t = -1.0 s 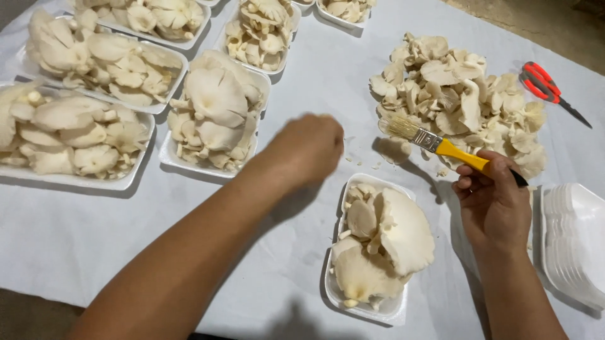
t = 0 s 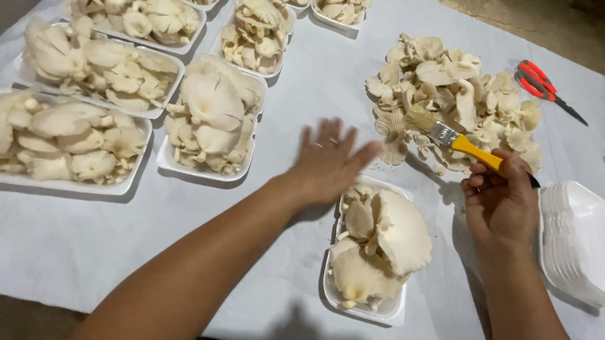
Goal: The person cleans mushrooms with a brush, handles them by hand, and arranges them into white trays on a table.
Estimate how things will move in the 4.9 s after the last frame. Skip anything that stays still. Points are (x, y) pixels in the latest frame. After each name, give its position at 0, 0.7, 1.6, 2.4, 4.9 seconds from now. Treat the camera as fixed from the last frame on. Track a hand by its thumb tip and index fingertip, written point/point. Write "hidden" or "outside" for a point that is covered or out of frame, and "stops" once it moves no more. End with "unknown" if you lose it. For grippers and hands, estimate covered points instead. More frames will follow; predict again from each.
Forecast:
yellow-handled brush: (460, 144) (471, 139) (473, 140) (475, 142) (504, 137)
white tray filled with mushrooms: (372, 247) (372, 247) (373, 213) (330, 75) (324, 63)
white foam tray: (584, 239) (584, 239) (584, 239) (584, 239) (423, 283)
left hand: (376, 144)/(358, 124) (336, 284)/(315, 233) (320, 249)/(329, 213) (304, 109)/(297, 90) outside
right hand: (508, 157)/(498, 154) (523, 155)/(507, 152) (522, 155)/(508, 153) (523, 156)/(510, 153) (554, 157)/(538, 156)

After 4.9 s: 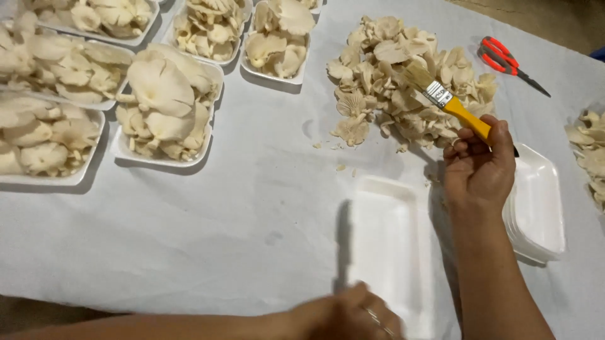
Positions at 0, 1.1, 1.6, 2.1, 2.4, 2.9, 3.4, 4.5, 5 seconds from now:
yellow-handled brush: (454, 107) (411, 126) (440, 111) (408, 123) (411, 123) (441, 117) (442, 116) stops
white foam tray: (389, 253) (354, 234) (354, 234) (354, 234) (354, 234) (354, 234) (354, 234) (354, 234) (359, 211)
small oyster mushroom: (352, 130) (348, 105) (348, 107) (347, 110) (348, 110) (390, 184) hidden (339, 186) (339, 186)
left hand: (360, 321)/(384, 319) (337, 100)/(348, 91) (337, 98)/(350, 94) (337, 100)/(352, 96) (340, 100)/(354, 95) (391, 196)/(384, 188) (352, 199)/(351, 206) (364, 190)/(375, 150) (385, 144)/(372, 147)
right hand: (498, 122)/(485, 122) (450, 129)/(443, 128) (486, 122)/(478, 123) (452, 127)/(447, 128) (456, 124)/(445, 125) (488, 125)/(478, 128) (490, 126)/(477, 128) (494, 125)/(482, 127) (494, 125)/(482, 128)

